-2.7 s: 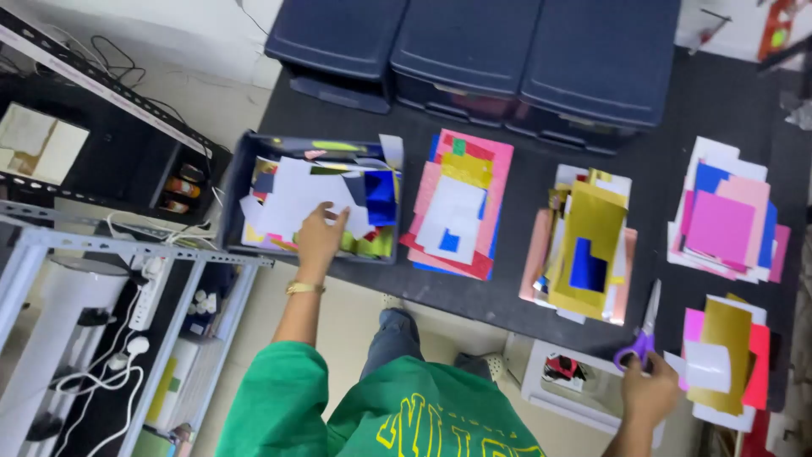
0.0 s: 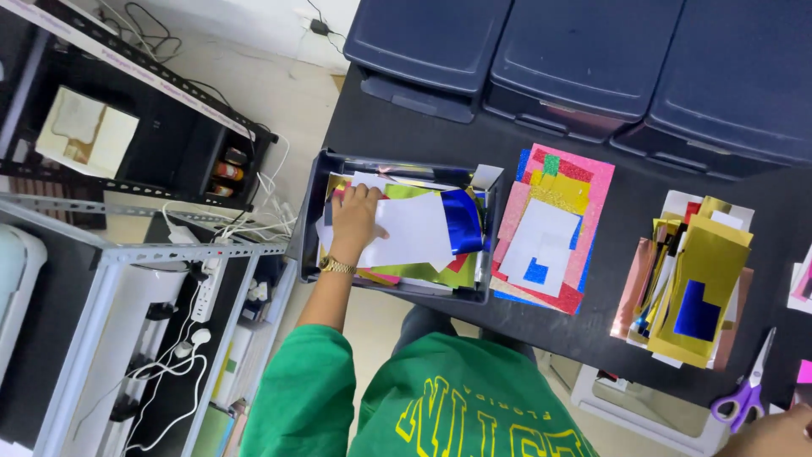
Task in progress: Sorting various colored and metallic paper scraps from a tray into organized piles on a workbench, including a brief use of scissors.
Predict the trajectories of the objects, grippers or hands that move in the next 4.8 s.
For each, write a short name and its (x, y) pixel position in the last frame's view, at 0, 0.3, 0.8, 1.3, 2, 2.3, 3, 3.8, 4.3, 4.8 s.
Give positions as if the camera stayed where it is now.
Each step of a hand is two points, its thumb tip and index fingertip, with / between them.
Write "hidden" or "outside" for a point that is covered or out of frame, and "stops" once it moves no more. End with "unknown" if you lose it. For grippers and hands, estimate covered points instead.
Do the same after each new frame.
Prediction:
white rectangular sheets: (403, 228) (398, 218) (398, 236) (457, 262) (594, 292) (664, 300) (652, 289) (690, 280) (692, 296) (692, 296)
gold foil rectangle: hidden hidden hidden hidden (408, 213) (408, 213) (408, 213) (408, 213) (409, 212) (307, 234)
left hand: (387, 238)/(375, 196) (360, 214)/(362, 200) (348, 228)/(352, 241) (411, 231)/(411, 211) (602, 299)/(596, 287) (679, 314)/(652, 295) (696, 289)/(673, 274) (511, 223)/(502, 200) (396, 231)/(388, 197) (294, 252)/(294, 228)
right hand: (809, 406)/(788, 403) (730, 361)/(745, 353) (456, 290)/(469, 250) (491, 282)/(505, 275) (625, 325)/(659, 309) (700, 321)/(752, 310) (700, 312)/(738, 298) (679, 298)/(706, 282) (483, 265)/(483, 248) (438, 222)/(454, 189)

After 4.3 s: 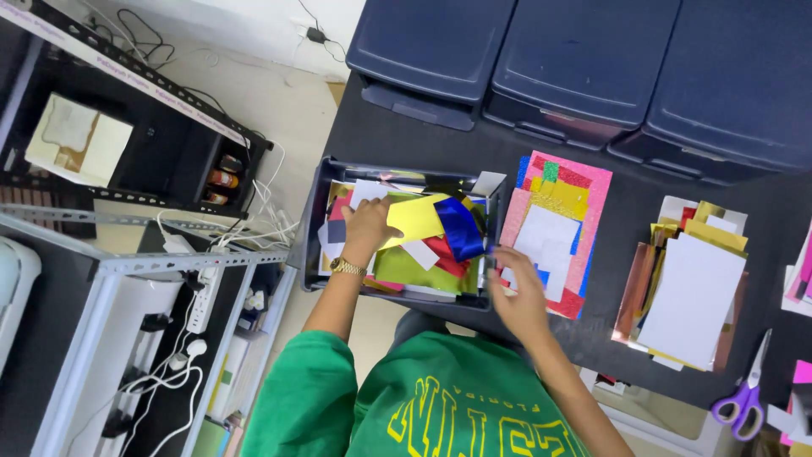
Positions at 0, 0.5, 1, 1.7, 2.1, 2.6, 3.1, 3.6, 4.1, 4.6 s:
gold foil rectangle: (412, 218) (314, 241) (299, 230) (334, 226) (450, 200) (489, 202) (617, 252) (707, 284) (696, 290) (696, 290)
curled gold foil strip: hidden (417, 198) (403, 213) (477, 200) (423, 321) (608, 317) outside outside stops
narrow gold foil strip: hidden hidden hidden (489, 191) (418, 229) (467, 228) (591, 267) (695, 304) (692, 320) (692, 320)
long red foil piece: (444, 255) (444, 255) (444, 255) (444, 255) (444, 255) (444, 255) (444, 255) (444, 255) (444, 255) (436, 233)
left hand: (400, 238)/(391, 204) (300, 260)/(299, 236) (303, 265)/(290, 230) (324, 252)/(277, 210) (413, 242)/(423, 234) (472, 242)/(460, 196) (607, 283)/(598, 227) (714, 317)/(725, 288) (699, 318)/(688, 286) (428, 238)/(422, 206)
right hand: (491, 272)/(491, 255) (442, 229)/(458, 195) (428, 208)/(419, 188) (497, 187)/(486, 175) (426, 286)/(414, 280) (645, 333)/(641, 310) outside (758, 337)/(781, 323) (754, 340)/(762, 326) (623, 275)/(623, 261)

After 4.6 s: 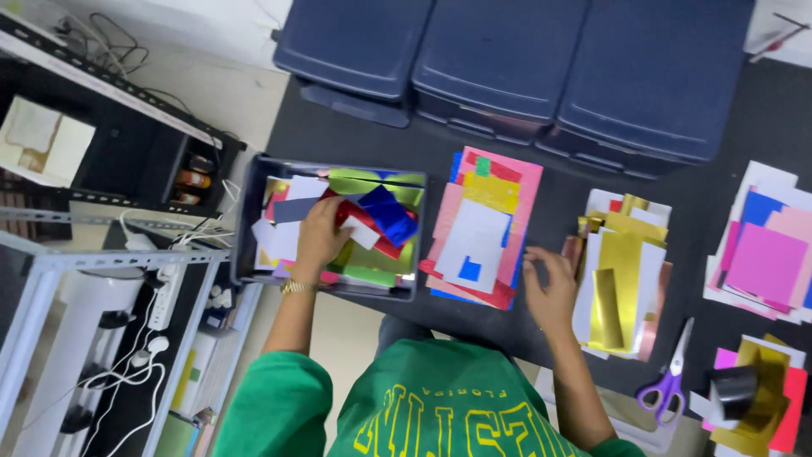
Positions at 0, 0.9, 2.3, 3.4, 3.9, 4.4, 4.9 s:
blue foil piece: (388, 215) (389, 199) (363, 235) (620, 299) (621, 295) (621, 303) (621, 303)
long red foil piece: (359, 225) (368, 220) (346, 190) (621, 254) stops
black and grey strip: (296, 209) (340, 209) (317, 225) (317, 225) (341, 211) (342, 223) (323, 261)
left hand: (349, 229)/(343, 198) (314, 244)/(322, 224) (337, 254)/(333, 226) (335, 250)/(308, 202) (329, 243)/(310, 207) (320, 244)/(313, 224) (290, 249)/(300, 249)
right hand: (528, 263)/(527, 249) (365, 219)/(388, 188) (354, 252)/(378, 224) (627, 309)/(644, 298) (618, 312)/(632, 301) (446, 254)/(440, 242) (352, 256)/(351, 235)

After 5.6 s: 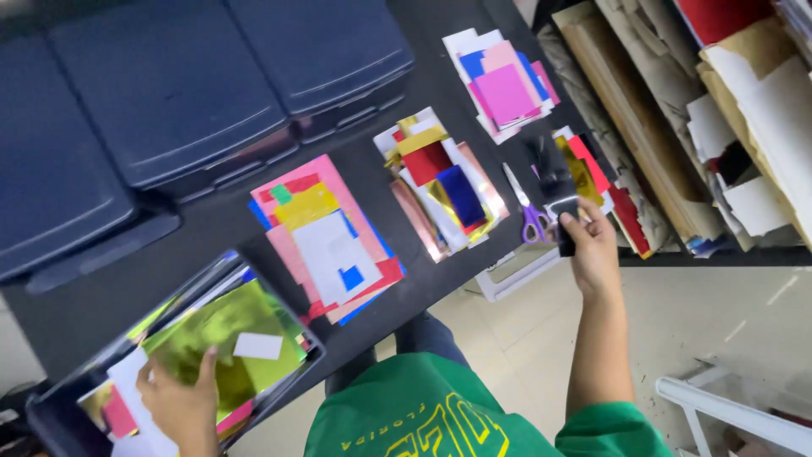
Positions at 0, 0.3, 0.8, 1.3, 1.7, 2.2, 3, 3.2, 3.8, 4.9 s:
black and grey strip: (556, 190) (602, 179) (554, 177) (556, 179) (527, 170) hidden hidden hidden hidden hidden
small white-backed blue foil scrap: (258, 345) (258, 345) (258, 345) (237, 324) (233, 333) (219, 367) outside outside outside outside
lime green foil sheet: (222, 349) (222, 349) (222, 349) (222, 349) (222, 349) (222, 349) (191, 334) (321, 194) (401, 205) (206, 453)
dark green foil sheet: (272, 314) (272, 314) (272, 314) (272, 314) (272, 314) (272, 314) (272, 314) (272, 314) (225, 348) (185, 454)
left hand: (214, 350)/(161, 354) (232, 342)/(173, 365) (249, 337)/(220, 370) (252, 340)/(222, 332) (233, 333)/(216, 332) (228, 372)/(223, 370) outside outside/(159, 441) (227, 360)/(155, 377) outside/(127, 452)
right hand: (562, 216)/(567, 198) (604, 182)/(606, 164) (580, 205)/(583, 199) (571, 191)/(573, 200) (524, 208)/(524, 200) (364, 287)/(359, 275) (226, 297)/(218, 286) (363, 218)/(372, 201) (437, 241)/(452, 231) (210, 409)/(173, 398)

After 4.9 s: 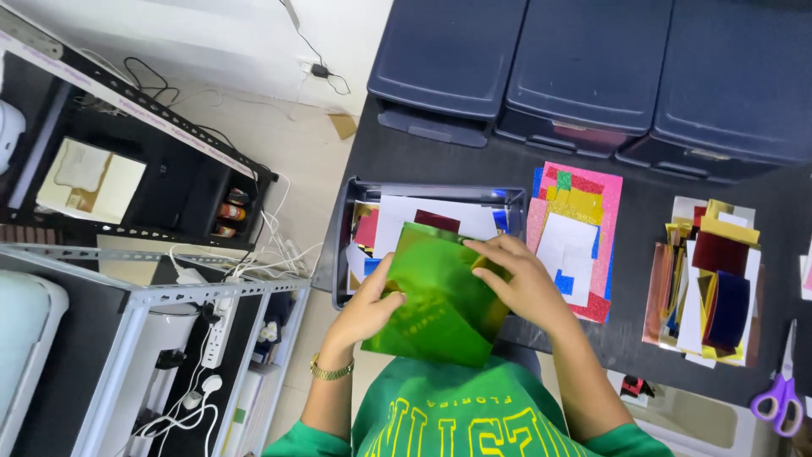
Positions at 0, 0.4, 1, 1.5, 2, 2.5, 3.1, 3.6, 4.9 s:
lime green foil sheet: (438, 298) (432, 314) (315, 337) (357, 306) (359, 301) (294, 323) (299, 318) (302, 314) (500, 269)
dark green foil sheet: (434, 286) (428, 300) (279, 276) (328, 256) (359, 371) (227, 323) (247, 291) hidden (497, 206)
red foil square: (436, 222) (436, 222) (429, 235) (420, 238) (318, 313) (252, 344) (257, 338) (261, 331) (496, 253)
large white sheets: (438, 213) (438, 213) (438, 213) (438, 213) (438, 213) (419, 239) (430, 248) (421, 232) outside
left hand: (392, 296)/(396, 252) (400, 310)/(388, 264) (265, 355)/(236, 326) (300, 315)/(272, 295) (324, 313)/(288, 298) (247, 361)/(228, 339) (252, 354)/(233, 332) (259, 350)/(213, 339) (477, 248)/(485, 216)
right hand: (477, 274)/(468, 245) (427, 275)/(412, 236) (433, 253)/(445, 211) (440, 236)/(443, 214) (427, 245)/(433, 222) (444, 269)/(438, 208) (449, 263)/(450, 205) (473, 248)/(474, 238) outside

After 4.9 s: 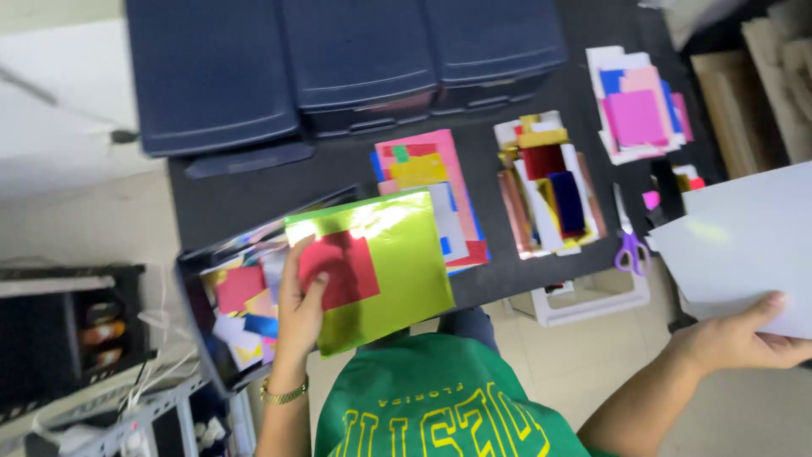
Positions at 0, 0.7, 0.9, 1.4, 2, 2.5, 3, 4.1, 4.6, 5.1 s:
lime green foil sheet: (370, 269) (464, 212) (480, 220) (463, 227) (510, 181) (506, 213) (753, 152) (618, 156) hidden hidden
dark green foil sheet: (355, 203) (476, 278) (448, 178) (425, 201) hidden hidden hidden hidden hidden hidden
red foil square: (337, 269) (446, 220) (463, 231) (453, 249) (517, 215) hidden hidden hidden hidden hidden
large white sheets: (749, 248) (679, 164) (617, 173) (600, 182) (646, 149) (638, 172) (722, 121) (637, 151) (635, 149) hidden
left hand: (319, 273)/(312, 239) (437, 231)/(398, 202) (457, 249)/(415, 220) (453, 263)/(426, 254) (544, 236)/(550, 215) (526, 245)/(496, 219) (542, 221)/(513, 204) (515, 200)/(510, 176) stops
right hand: (783, 295)/outside (681, 201)/(676, 200) (618, 196)/(616, 192) (603, 196)/(606, 192) (598, 203)/(589, 194) (601, 215)/(593, 203) (690, 177)/(703, 167) (610, 188)/(605, 176) (595, 181)/(596, 169) (606, 186)/(615, 165)

